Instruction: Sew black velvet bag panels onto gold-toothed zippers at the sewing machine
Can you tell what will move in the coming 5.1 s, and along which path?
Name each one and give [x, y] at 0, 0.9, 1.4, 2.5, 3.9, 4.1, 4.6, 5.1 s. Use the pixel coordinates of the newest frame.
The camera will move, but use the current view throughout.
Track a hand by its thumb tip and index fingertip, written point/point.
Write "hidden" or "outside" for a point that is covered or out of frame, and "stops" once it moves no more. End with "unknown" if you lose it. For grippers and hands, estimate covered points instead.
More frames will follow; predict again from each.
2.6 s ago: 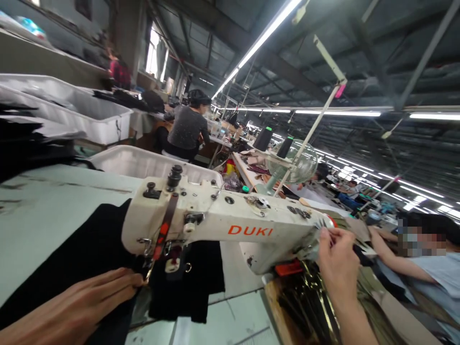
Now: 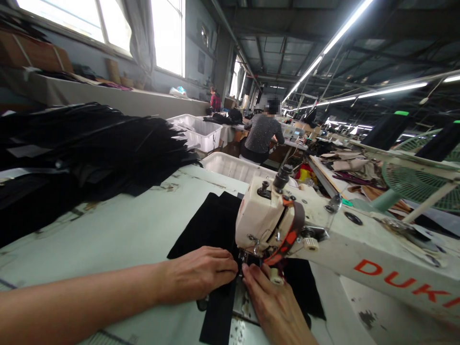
black velvet panel assembly with gold zipper: [223, 251] [226, 247] [226, 247] [224, 243] outside outside outside outside
left hand: [233, 281]/[239, 285] [232, 273]/[238, 280] [234, 274]/[241, 278] [223, 280]/[236, 274] outside/[113, 286] outside/[50, 298] unknown
right hand: [259, 283]/[242, 267] [254, 280]/[242, 267] [251, 275]/[241, 262] [255, 276]/[242, 267] unknown

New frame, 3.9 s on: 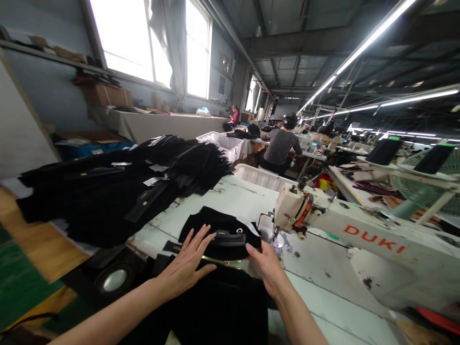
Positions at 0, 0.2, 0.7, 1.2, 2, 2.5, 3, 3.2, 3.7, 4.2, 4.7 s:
black velvet panel assembly with gold zipper: [216, 268] [204, 287] [198, 299] [220, 315] [241, 310] [243, 331] [258, 313] [261, 314] [262, 315] stops
left hand: [211, 262]/[217, 234] [208, 260]/[205, 229] [174, 248]/[179, 229] [223, 286]/[222, 291] [222, 296]/[226, 283] [255, 314]/[265, 302] [259, 309]/[258, 299] [255, 305]/[259, 299] [251, 307]/[257, 309] [244, 298]/[251, 298] [242, 299]/[250, 302]

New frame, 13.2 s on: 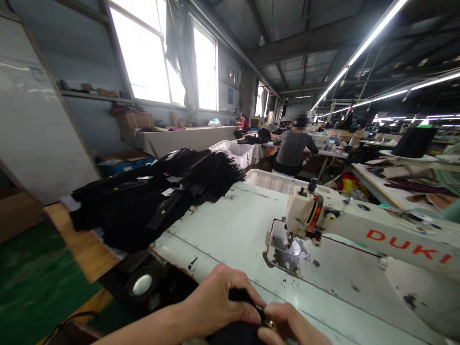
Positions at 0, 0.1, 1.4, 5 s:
black velvet panel assembly with gold zipper: [237, 328] [231, 328] [246, 312] hidden
left hand: [265, 323]/[265, 311] [259, 299]/[258, 297] [219, 248]/[218, 248] unknown

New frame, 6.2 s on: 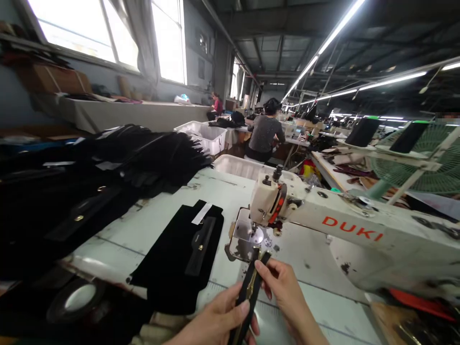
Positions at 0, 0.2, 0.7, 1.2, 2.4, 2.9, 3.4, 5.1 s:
black velvet panel with white label: [181, 257] [181, 257] [182, 256] [215, 262] [204, 265] [218, 260] [220, 257] hidden
gold-toothed black zipper: [249, 292] [250, 286] [255, 272] [253, 269] [249, 273] [253, 273] [253, 270] [257, 252]
left hand: [249, 305]/[260, 296] [249, 297]/[259, 291] [214, 220]/[219, 206] [238, 232]/[241, 222] [241, 229]/[239, 226] [245, 271]/[254, 248] [246, 269]/[255, 242] unknown
right hand: [255, 258]/[257, 277] [252, 254]/[260, 264] [258, 264]/[251, 250] [255, 264]/[250, 250] [253, 268]/[250, 249] [252, 268]/[251, 249] [252, 268]/[251, 250] [256, 255]/[259, 236]

